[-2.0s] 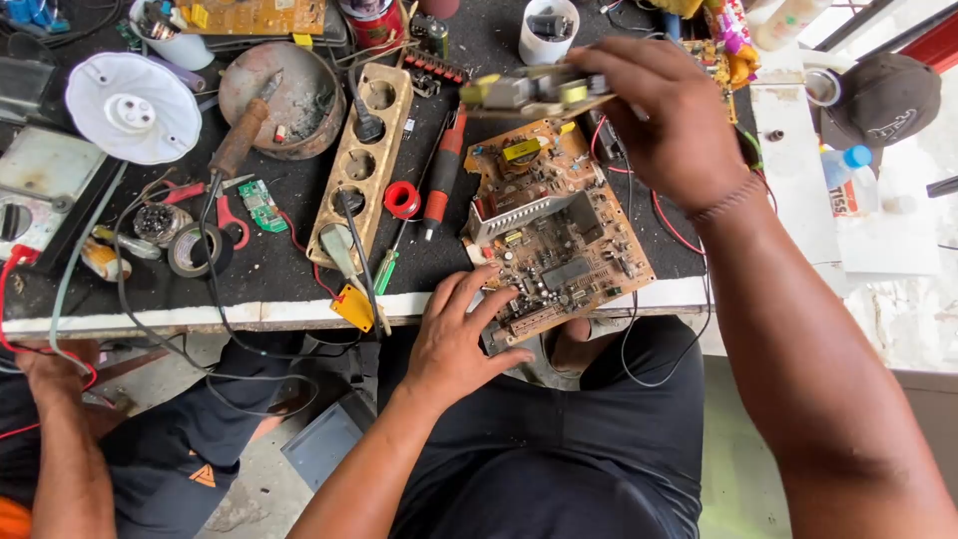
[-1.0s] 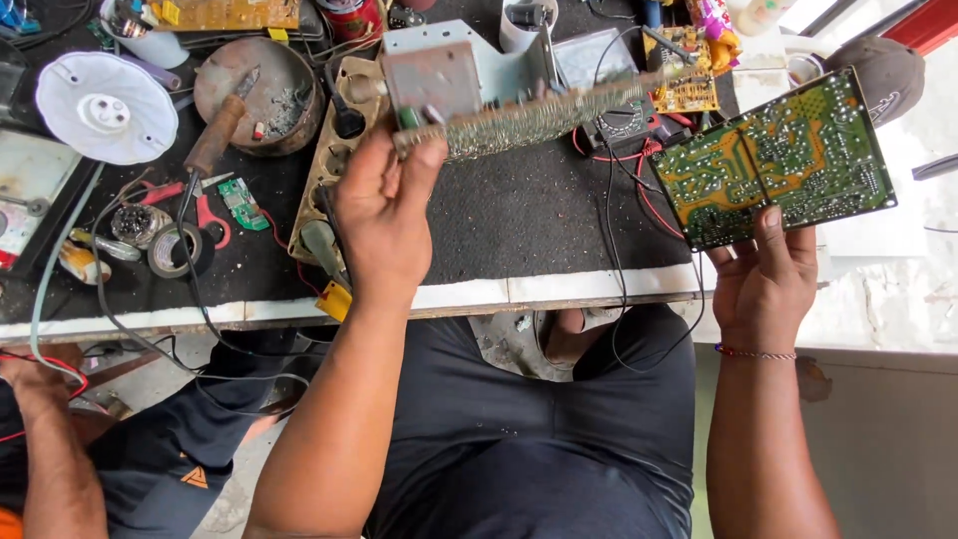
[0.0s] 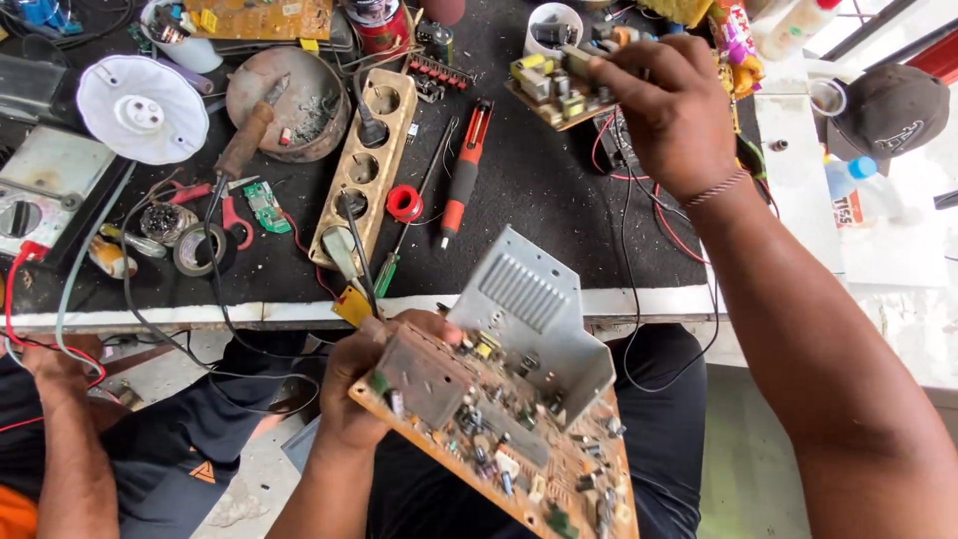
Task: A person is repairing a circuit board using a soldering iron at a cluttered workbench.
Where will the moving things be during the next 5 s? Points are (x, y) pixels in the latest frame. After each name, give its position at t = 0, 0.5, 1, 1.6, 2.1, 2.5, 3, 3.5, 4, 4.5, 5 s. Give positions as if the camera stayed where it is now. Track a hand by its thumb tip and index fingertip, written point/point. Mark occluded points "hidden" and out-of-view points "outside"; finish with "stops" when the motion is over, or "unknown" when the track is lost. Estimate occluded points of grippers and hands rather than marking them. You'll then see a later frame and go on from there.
large circuit board with metal heatsink: (506, 419) (488, 398) (546, 196) (612, 187) (614, 307) (659, 305) (732, 248) (714, 248) (729, 240) (731, 230) (672, 295)
small yellow power supply board: (576, 78) (579, 116) hidden hidden (640, 126) stops
left hand: (380, 403)/(384, 350) (352, 351)/(396, 311) (377, 243)/(388, 251) (455, 261)/(457, 278) (490, 302)/(492, 237) (518, 337)/(488, 241) (622, 313)/(606, 236) (629, 264)/(608, 252) (652, 285)/(629, 266) (630, 296)/(629, 298) (597, 308)/(599, 267)
right hand: (610, 78)/(589, 63) (592, 143)/(552, 136) (760, 167)/(715, 126) (864, 234)/(765, 210) (831, 275)/(796, 210) (770, 295)/(777, 268) (772, 303)/(820, 264) (743, 296)/(788, 270) (740, 283)/(780, 251) (749, 290)/(780, 247) (755, 372)/(718, 356)

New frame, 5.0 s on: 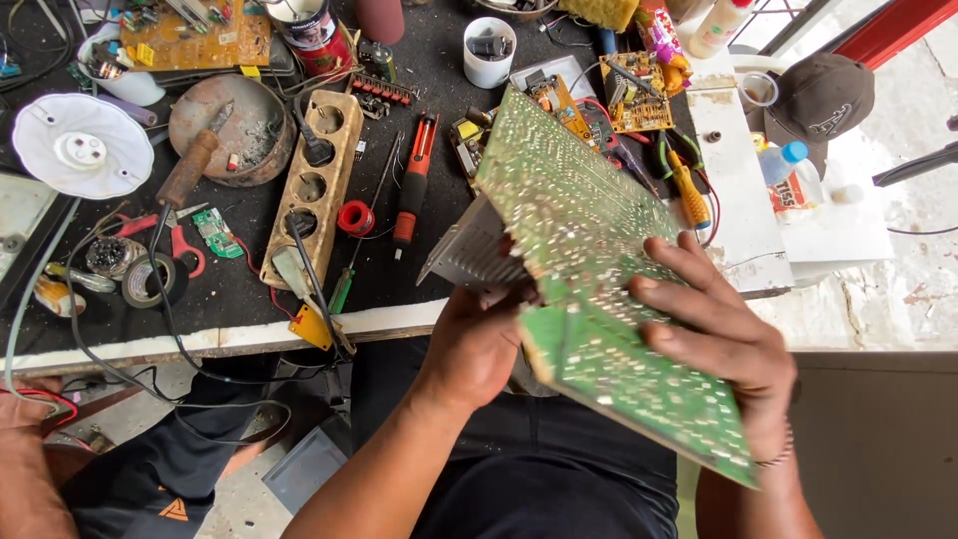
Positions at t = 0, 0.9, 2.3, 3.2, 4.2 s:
large circuit board with metal heatsink: (606, 284) (530, 245) (510, 252) (519, 228) (527, 221)
left hand: (533, 304)/(532, 264) (459, 307)/(457, 294) (396, 263)/(446, 248) (395, 268)/(468, 240) (454, 239)/(456, 211)
right hand: (674, 349)/(640, 337) (639, 335)/(624, 278) (591, 213)/(608, 173) (594, 179)/(618, 144) (593, 196)/(627, 160)

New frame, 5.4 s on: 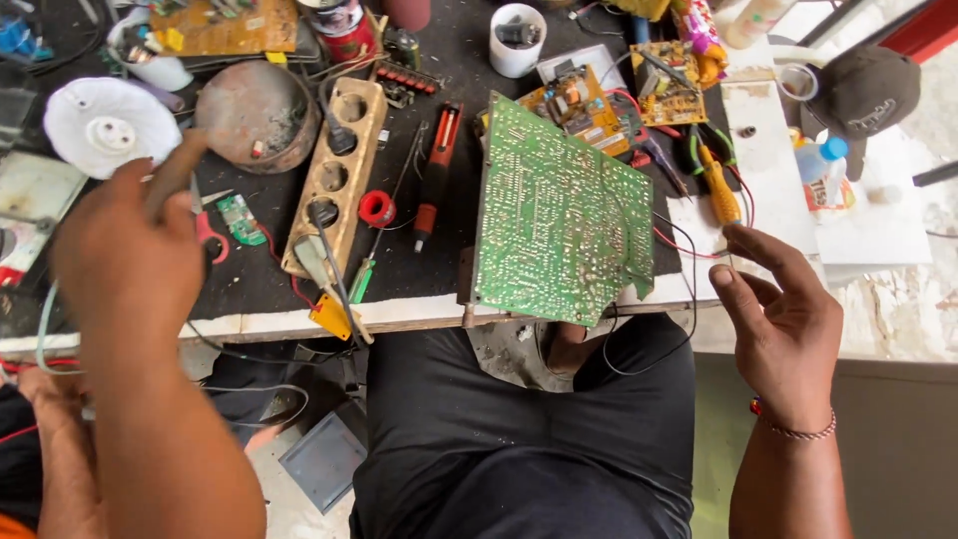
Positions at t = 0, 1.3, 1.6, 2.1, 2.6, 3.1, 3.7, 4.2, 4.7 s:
large circuit board with metal heatsink: (561, 214) (561, 214) (555, 211) (546, 198) (538, 201) stops
soldering iron with wooden handle: (177, 168) (779, 270) (692, 245) (691, 242) (688, 255) (668, 258) (669, 268) (655, 314) (612, 319)
left hand: (178, 200)/(150, 170) (529, 352)/(521, 311) (570, 322)/(519, 356) (573, 289)/(540, 321) (524, 262)/(524, 246) (500, 266)/(504, 250) (496, 275)/(506, 271) (488, 274)/(498, 271) (487, 275)/(496, 273)
right hand: (720, 268)/(733, 233) (705, 330)/(730, 316) (635, 286)/(659, 283) (623, 282)/(651, 287) (590, 330)/(639, 311) (592, 322)/(623, 322) (584, 354)/(626, 331) (666, 387)/(701, 311) (626, 380)/(633, 329)

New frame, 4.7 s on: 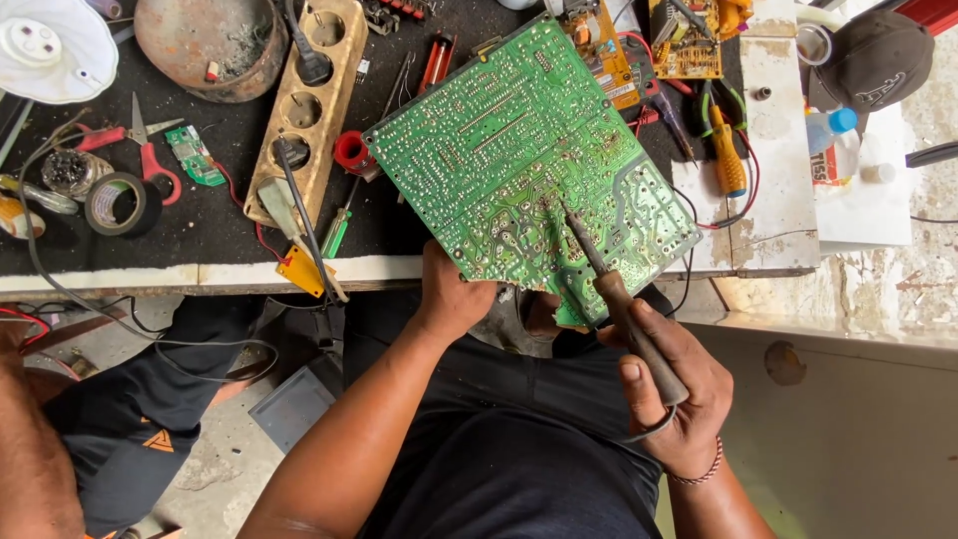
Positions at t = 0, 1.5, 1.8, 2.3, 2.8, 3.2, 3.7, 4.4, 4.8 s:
soldering iron with wooden handle: (618, 298) (638, 293) (633, 281) (627, 278) (628, 277) (633, 278) (623, 284) (609, 291) (603, 293)
left hand: (480, 241)/(489, 240) (487, 242)/(494, 245) (488, 243)/(494, 248) (490, 244)/(495, 251) (492, 246)/(496, 255) (495, 246)/(498, 257) (498, 246)/(500, 259) stops
right hand: (628, 363)/(639, 309) (663, 355)/(668, 298) (658, 337)/(660, 281) (654, 333)/(654, 279) (654, 332)/(653, 280) (660, 333)/(661, 281) (647, 340)/(649, 287) (622, 355)/(629, 302) (613, 351)/(628, 300)

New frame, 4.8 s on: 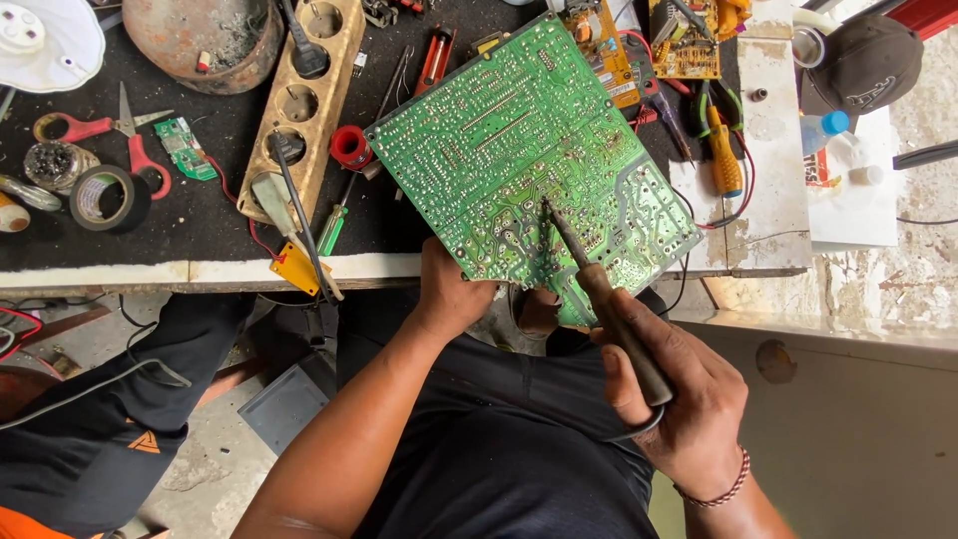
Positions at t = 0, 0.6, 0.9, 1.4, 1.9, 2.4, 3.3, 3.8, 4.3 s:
soldering iron with wooden handle: (602, 293) (633, 289) (618, 291) (612, 289) (614, 292) (628, 287) (615, 291) (591, 301) (594, 305)
right hand: (612, 352)/(626, 301) (650, 346)/(663, 289) (640, 344)/(649, 289) (632, 345)/(641, 290) (635, 343)/(640, 290) (649, 345)/(654, 290) (630, 349)/(641, 291) (591, 359)/(597, 313) (592, 359)/(602, 316)

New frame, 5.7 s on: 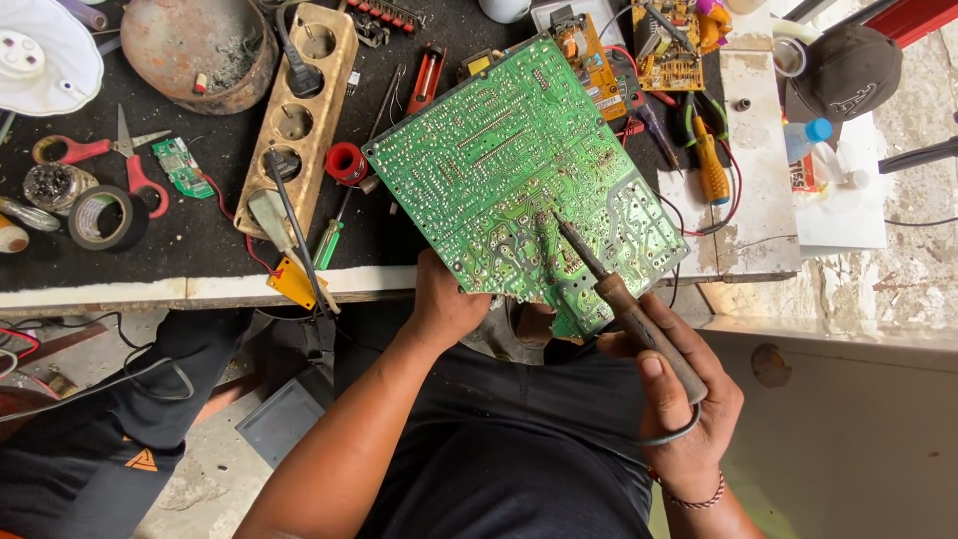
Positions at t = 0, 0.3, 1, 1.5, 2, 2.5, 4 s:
right hand: (645, 357)/(650, 300) (638, 354)/(643, 301) (622, 359)/(630, 305) (620, 358)/(626, 303) (629, 366)/(638, 309) (631, 360)/(641, 306) (621, 368)/(630, 315)

